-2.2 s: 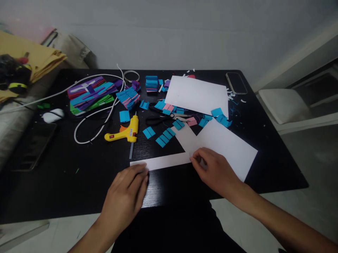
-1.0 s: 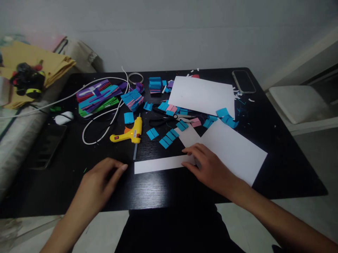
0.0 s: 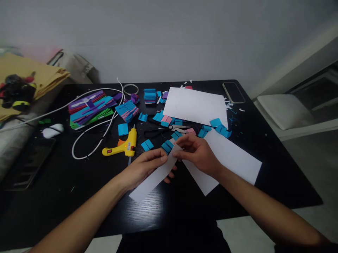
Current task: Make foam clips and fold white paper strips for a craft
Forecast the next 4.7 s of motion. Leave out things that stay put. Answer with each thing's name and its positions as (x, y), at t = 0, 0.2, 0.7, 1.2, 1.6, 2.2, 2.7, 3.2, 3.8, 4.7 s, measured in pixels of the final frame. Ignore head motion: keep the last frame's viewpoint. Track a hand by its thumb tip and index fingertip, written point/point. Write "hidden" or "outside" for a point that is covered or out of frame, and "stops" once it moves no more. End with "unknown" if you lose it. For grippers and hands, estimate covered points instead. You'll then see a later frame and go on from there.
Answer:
folded white paper strip: (157, 176) (156, 179) (163, 188) (166, 184) (160, 182) (159, 180) (160, 175) (166, 165) (167, 160) (161, 185)
left hand: (169, 157)/(167, 162) (171, 159)/(168, 162) (177, 164)/(167, 163) (177, 165)/(167, 164) (174, 160)/(168, 162) (174, 159)/(170, 158) (175, 160)/(174, 161) (177, 164)/(174, 166) stops
right hand: (172, 155)/(176, 145) (171, 157)/(174, 150) (173, 154)/(183, 147) (172, 157)/(180, 154) (172, 157)/(175, 153) (171, 158)/(174, 152) (175, 148)/(176, 144) (183, 138)/(184, 136) (188, 132)/(190, 131) (175, 149)/(175, 147)

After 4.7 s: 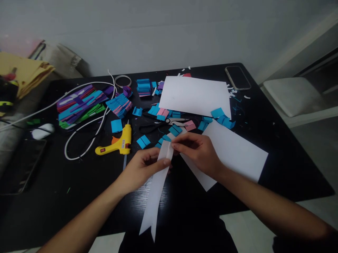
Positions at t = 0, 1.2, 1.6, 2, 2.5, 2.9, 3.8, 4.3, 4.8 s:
folded white paper strip: (157, 185) (148, 189) (149, 188) (149, 189) (148, 187) (148, 187) (145, 188) (146, 191) (151, 191)
left hand: (172, 160)/(172, 161) (170, 153)/(168, 158) (168, 154)/(167, 160) (168, 156)/(166, 163) (168, 156)/(166, 164) (169, 156)/(167, 164) (169, 157)/(166, 165) (170, 156)/(167, 165) (168, 154)/(167, 160)
right hand: (171, 145)/(172, 143) (169, 155)/(168, 150) (169, 158)/(167, 153) (169, 159)/(168, 155) (169, 161)/(168, 157) (171, 160)/(169, 158) (170, 161)/(169, 160) (167, 160)/(170, 160) (167, 161)/(171, 159)

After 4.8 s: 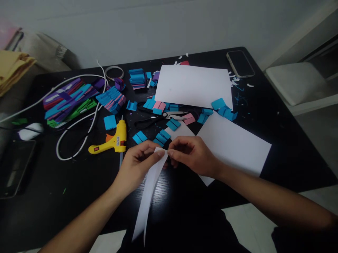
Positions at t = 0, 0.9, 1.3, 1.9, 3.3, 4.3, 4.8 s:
folded white paper strip: (148, 191) (147, 188) (148, 185) (153, 171) (178, 170) (180, 178) (187, 181)
left hand: (166, 151)/(164, 157) (168, 153)/(166, 158) (170, 155)/(168, 163) (169, 155)/(166, 162) (161, 149)/(157, 148) (164, 154)/(162, 160) (166, 157)/(166, 166)
right hand: (165, 158)/(169, 155) (168, 148)/(171, 148) (166, 148)/(170, 152) (165, 152)/(168, 150) (159, 161)/(158, 165) (163, 156)/(164, 157) (165, 152)/(166, 154)

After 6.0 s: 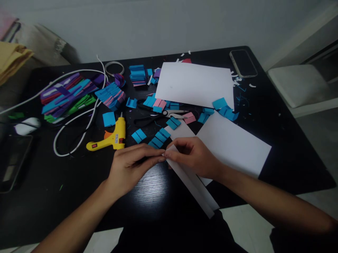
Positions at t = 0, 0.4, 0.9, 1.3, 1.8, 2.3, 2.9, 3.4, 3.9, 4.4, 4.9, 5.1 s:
folded white paper strip: (191, 180) (190, 180) (188, 182) (183, 184) (185, 182) (180, 176) (158, 178) (159, 175) stops
left hand: (162, 159)/(166, 154) (163, 159)/(166, 154) (163, 157)/(165, 152) (160, 153)/(159, 158) (161, 152)/(160, 157) (140, 149)/(140, 157) (133, 188)/(133, 180) (153, 191)/(158, 181) (159, 199)/(163, 180) (170, 199)/(165, 174) stops
right hand: (164, 157)/(165, 158) (163, 155)/(164, 158) (163, 154)/(164, 155) (161, 154)/(163, 158) (160, 158)/(178, 166) (163, 173)/(168, 174) (172, 176)/(170, 167) (178, 174)/(172, 178) (178, 181)/(168, 175) (194, 177)/(184, 168) (189, 182)/(179, 173) (178, 191)/(167, 178)

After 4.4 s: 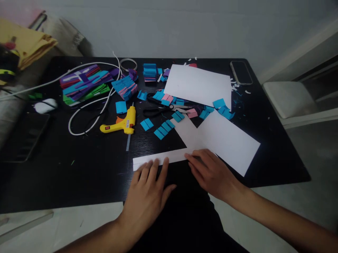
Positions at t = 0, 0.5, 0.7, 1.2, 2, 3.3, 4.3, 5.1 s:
left hand: (170, 181)/(167, 159) (170, 181)/(168, 159) (169, 180)/(167, 160) (171, 180)/(168, 158) (149, 186)/(142, 163) (142, 171)/(146, 168) (168, 132)/(165, 145) (168, 134)/(171, 141)
right hand: (193, 162)/(185, 155) (189, 164)/(181, 157) (179, 172)/(170, 161) (189, 167)/(184, 157) (158, 184)/(158, 162) (179, 163)/(172, 161) (170, 133)/(172, 135) (172, 132)/(174, 133)

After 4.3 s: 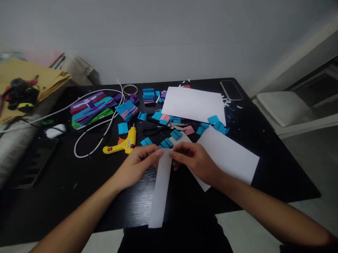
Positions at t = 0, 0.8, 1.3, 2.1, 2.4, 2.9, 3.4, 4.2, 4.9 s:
folded white paper strip: (161, 186) (163, 183) (157, 186) (165, 160) (172, 149) (156, 182) (154, 183) (150, 182) (147, 185)
left hand: (166, 152)/(164, 165) (166, 154)/(170, 160) (172, 158)/(171, 166) (172, 161)/(166, 171) (170, 165)/(159, 172) (171, 156)/(170, 162) (169, 157)/(169, 161) (169, 158)/(168, 163) (170, 159)/(169, 164)
right hand: (168, 154)/(170, 154) (170, 153)/(172, 152) (169, 154)/(170, 154) (181, 138)/(180, 141) (195, 125)/(193, 126) (170, 154)/(170, 155) (169, 157)/(170, 159) (171, 162)/(169, 156) (172, 163)/(170, 158)

